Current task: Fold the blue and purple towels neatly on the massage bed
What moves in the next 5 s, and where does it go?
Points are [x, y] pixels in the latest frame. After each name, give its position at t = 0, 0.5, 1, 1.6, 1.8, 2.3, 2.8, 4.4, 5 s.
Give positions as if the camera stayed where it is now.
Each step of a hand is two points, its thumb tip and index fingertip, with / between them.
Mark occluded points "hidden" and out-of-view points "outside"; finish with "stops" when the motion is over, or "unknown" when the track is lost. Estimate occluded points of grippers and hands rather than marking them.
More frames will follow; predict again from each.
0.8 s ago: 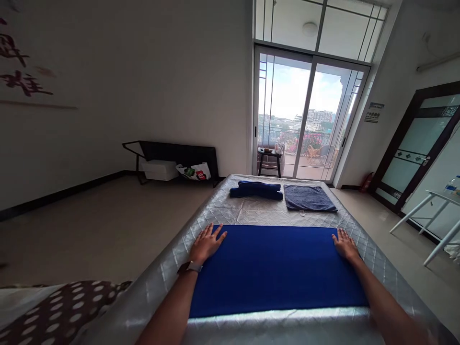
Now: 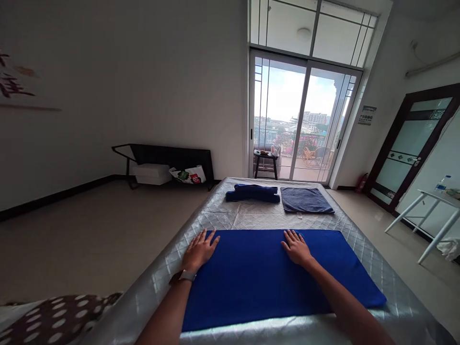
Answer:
large blue towel: [277, 270] [277, 270] [275, 264] [277, 261] stops
left hand: [217, 237]/[213, 229] [212, 236]/[211, 229] [208, 227]/[208, 231] [225, 230]/[227, 224] [226, 236]/[224, 227] [226, 235]/[221, 226] [225, 235]/[221, 225] [234, 252]/[235, 240] [227, 272]/[229, 254]
right hand: [283, 240]/[285, 230] [332, 234]/[332, 228] [338, 230]/[333, 228] [305, 230]/[301, 224] [274, 234]/[273, 226] [315, 231]/[315, 224] [328, 230]/[330, 223] [332, 236]/[334, 229] [281, 257]/[284, 241]

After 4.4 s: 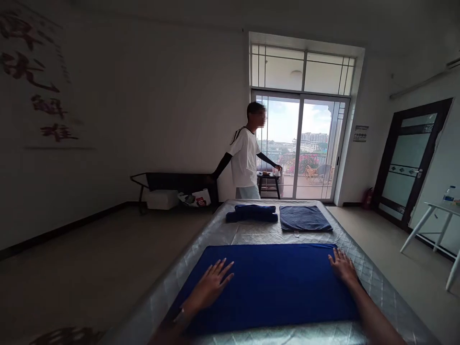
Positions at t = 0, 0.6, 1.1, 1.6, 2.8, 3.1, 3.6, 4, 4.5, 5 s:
large blue towel: [270, 282] [270, 282] [270, 282] [270, 282] [270, 282] [270, 282] [272, 280] [280, 282] [257, 286] [244, 291]
left hand: [230, 275]/[232, 262] [221, 296]/[225, 277] [219, 298]/[224, 278] unknown
right hand: [330, 254]/[332, 246] [275, 277]/[280, 261] [340, 283]/[346, 269] [348, 285]/[355, 272] [327, 249]/[330, 242] [333, 244]/[332, 240] [335, 243]/[332, 243] [343, 235]/[339, 236] [277, 222]/[273, 222] [216, 248]/[213, 247]

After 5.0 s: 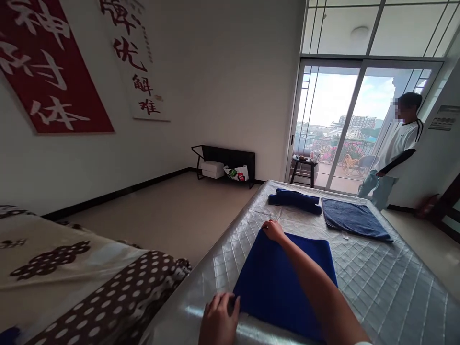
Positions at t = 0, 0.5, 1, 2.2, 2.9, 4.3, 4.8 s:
large blue towel: [287, 278] [289, 278] [320, 271] [310, 296] [342, 334] [329, 277] [323, 277]
left hand: [237, 293]/[237, 297] [232, 289]/[237, 287] [288, 258]/[274, 247] [255, 302]/[254, 299] [264, 312]/[259, 293] [285, 283]/[278, 285] [274, 285]/[272, 283]
right hand: [263, 228]/[259, 226] [273, 215]/[272, 214] [382, 206]/[374, 204] outside outside [379, 324]/[371, 323] [380, 331]/[370, 325]

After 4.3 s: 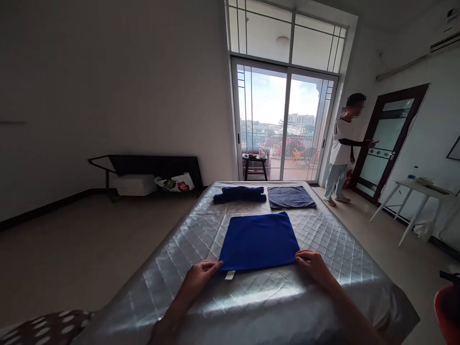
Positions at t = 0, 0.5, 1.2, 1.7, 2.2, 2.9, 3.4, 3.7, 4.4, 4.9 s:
left hand: [224, 261]/[222, 267] [218, 268]/[218, 270] [216, 276]/[216, 277] [214, 276]/[216, 276] [217, 276]/[218, 279] [288, 252]/[286, 242] unknown
right hand: [295, 256]/[292, 259] [298, 261]/[294, 262] [303, 265]/[296, 262] [303, 265]/[297, 263] [286, 247]/[284, 241] [286, 254]/[285, 241] [282, 250]/[284, 238] [278, 233]/[282, 225] [278, 234]/[282, 225] [277, 222]/[280, 215]

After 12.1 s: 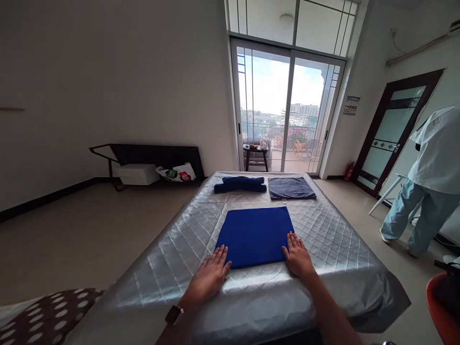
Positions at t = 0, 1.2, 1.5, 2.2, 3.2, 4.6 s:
left hand: [229, 262]/[229, 248] [264, 271]/[269, 257] [269, 266]/[274, 253] [236, 226]/[227, 220] [274, 223]/[274, 215] [225, 265]/[224, 264]

